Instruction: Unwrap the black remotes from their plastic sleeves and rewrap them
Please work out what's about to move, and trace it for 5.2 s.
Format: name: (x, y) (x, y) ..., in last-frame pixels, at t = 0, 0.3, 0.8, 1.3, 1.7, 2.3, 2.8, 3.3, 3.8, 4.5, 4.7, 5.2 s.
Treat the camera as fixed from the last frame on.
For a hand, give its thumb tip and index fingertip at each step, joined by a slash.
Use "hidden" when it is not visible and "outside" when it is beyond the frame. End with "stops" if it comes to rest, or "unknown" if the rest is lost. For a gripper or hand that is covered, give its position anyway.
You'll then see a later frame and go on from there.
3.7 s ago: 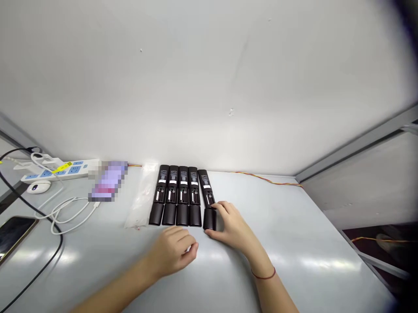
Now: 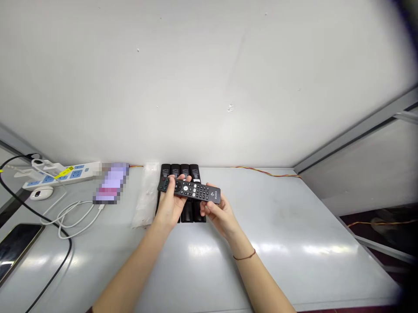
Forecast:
black remote control: (189, 190) (200, 188) (204, 194) (202, 193) (197, 190) (197, 202) (206, 201) (203, 205) (216, 215) (197, 207) (192, 204) (178, 205)
clear plastic sleeve: (146, 195) (146, 195) (146, 195) (146, 195) (146, 195) (146, 195) (146, 195) (156, 190) (165, 186) (176, 187) (182, 190) (172, 184)
left hand: (173, 178)/(174, 178) (191, 192)/(184, 180) (199, 202)/(196, 191) (198, 202)/(193, 187) (188, 195)/(189, 188) (186, 192)/(186, 183) (144, 189)/(136, 188) unknown
right hand: (206, 202)/(205, 185) (220, 188)/(213, 182) (221, 186)/(212, 186) (219, 188)/(215, 188) (211, 194)/(216, 189) (191, 217)/(191, 202) (197, 210)/(202, 203) (198, 218)/(200, 208) (218, 229)/(217, 221) (207, 209)/(200, 206) (208, 201)/(199, 199) (186, 245)/(186, 198)

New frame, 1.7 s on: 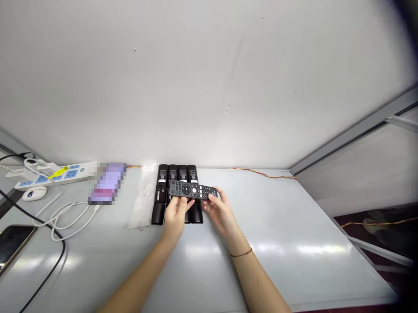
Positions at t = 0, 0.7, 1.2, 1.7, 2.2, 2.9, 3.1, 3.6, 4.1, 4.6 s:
black remote control: (194, 190) (194, 203) (203, 202) (200, 205) (213, 215) (194, 208) (189, 205) (175, 205) (181, 193) (172, 195)
clear plastic sleeve: (142, 196) (142, 196) (142, 196) (152, 191) (163, 186) (174, 188) (179, 191) (169, 184) (180, 190) (171, 193)
left hand: (186, 196)/(187, 189) (184, 193)/(183, 183) (141, 189)/(133, 188) unknown
right hand: (209, 194)/(214, 190) (188, 218)/(189, 203) (194, 210)/(199, 204) (195, 219)/(197, 209) (215, 230)/(214, 222) (204, 210)/(197, 207) (205, 202)/(196, 199) (183, 246)/(183, 199) (183, 227)/(182, 201) (178, 230)/(174, 215)

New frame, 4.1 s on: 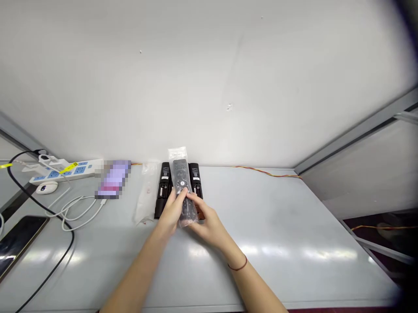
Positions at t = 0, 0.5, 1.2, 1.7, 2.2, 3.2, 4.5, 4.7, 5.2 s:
black remote control: (184, 189) (174, 190) (177, 187) (175, 187) (177, 185) (178, 184) (178, 188) (179, 190) (185, 197)
clear plastic sleeve: (182, 186) (174, 188) (178, 192) (178, 193) (179, 192) (181, 192) (180, 192) (180, 193) (185, 198)
left hand: (186, 187)/(187, 187) (166, 173)/(180, 172) (171, 181)/(185, 181) (171, 181)/(185, 182) (171, 181)/(185, 182) (178, 181)/(180, 177) (181, 183)/(178, 175) (182, 185)/(182, 179) (190, 191)/(190, 187)
right hand: (185, 221)/(184, 196) (180, 223)/(176, 209) (182, 216)/(178, 212) (185, 213)/(183, 214) (184, 213)/(188, 212) (190, 211)/(188, 205) (186, 229)/(177, 225) (185, 230)/(176, 229) (185, 236)/(183, 234)

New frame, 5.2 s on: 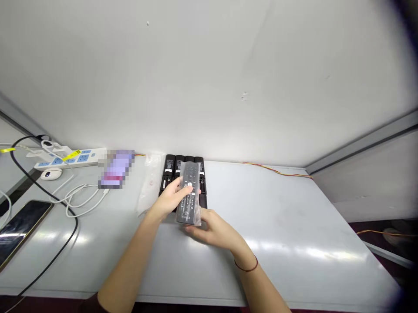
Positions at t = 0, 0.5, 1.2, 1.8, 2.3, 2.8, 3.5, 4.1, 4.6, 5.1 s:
black remote control: (189, 191) (207, 182) (243, 179) (236, 178) stops
clear plastic sleeve: (189, 193) (207, 182) (243, 179) (236, 178) stops
black remote control: (201, 175) (201, 175) (201, 175) (201, 175) (201, 175) (203, 177) (213, 166) (181, 174) (179, 178) (183, 182)
black battery cover: hidden hidden (202, 205) (202, 205) (202, 205) (203, 210) (208, 212) (183, 194) (181, 198) (183, 201)
left hand: (195, 186)/(194, 181) (201, 196)/(203, 190) (200, 195)/(203, 191) (199, 194)/(202, 190) (195, 188)/(197, 185) (207, 181)/(203, 180) (214, 176)/(213, 168) (174, 166)/(192, 173) (171, 169)/(188, 169) (177, 170)/(194, 173)
right hand: (187, 230)/(186, 229) (201, 199)/(196, 192) (241, 190)/(245, 184) (235, 188)/(238, 181) (211, 199)/(213, 183) (198, 214)/(197, 200) (203, 219)/(205, 204) (183, 208)/(184, 186) (180, 208)/(177, 193) (181, 212)/(186, 182)

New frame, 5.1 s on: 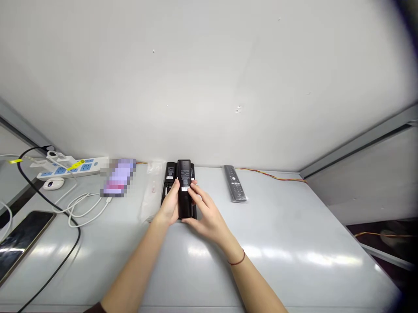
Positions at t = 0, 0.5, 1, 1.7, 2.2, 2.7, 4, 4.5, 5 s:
black remote control: (185, 189) (179, 184) (186, 190) (200, 187) (204, 192) (195, 183) (199, 187) (200, 188) (203, 187)
black battery cover: (185, 207) (188, 199) hidden hidden hidden hidden hidden hidden hidden
left hand: (179, 177)/(194, 180) (172, 177)/(179, 175) (176, 180)/(173, 175) (202, 194)/(191, 177) (204, 200)/(197, 179) (185, 186)/(189, 179) unknown
right hand: (184, 218)/(188, 188) (187, 211)/(187, 190) (198, 201)/(199, 183) (220, 184)/(211, 184) (217, 184)/(211, 185) (207, 192)/(212, 188) (198, 208)/(201, 193) (198, 208)/(202, 193) (201, 205)/(205, 192)

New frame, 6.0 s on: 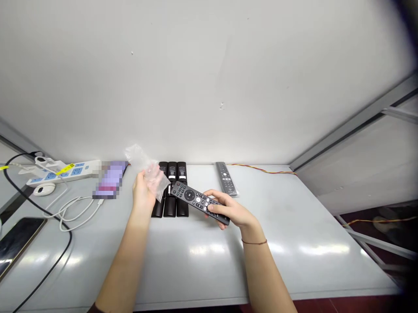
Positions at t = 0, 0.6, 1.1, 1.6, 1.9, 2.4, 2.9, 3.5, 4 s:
black remote control: (199, 201) (190, 202) (177, 192) (170, 197) (170, 185) (172, 181) (170, 185) (167, 184) (173, 183)
clear plastic sleeve: (148, 171) (158, 175) (169, 178) (164, 186) (169, 187) (174, 188) (173, 192) (169, 189) (174, 185)
left hand: (147, 172)/(147, 170) (158, 174)/(153, 173) (173, 179)/(175, 176) (164, 176)/(165, 174) (169, 176)/(170, 175) (164, 170)/(175, 169) (163, 174)/(173, 173) (163, 174)/(163, 170) (174, 175)/(174, 170)
right hand: (207, 207)/(204, 202) (197, 208)/(194, 203) (185, 198)/(185, 192) (185, 229)/(175, 197) (179, 211)/(181, 187) (180, 207)/(175, 200) (178, 209)/(173, 204) (186, 209)/(180, 214) (177, 217)/(169, 217)

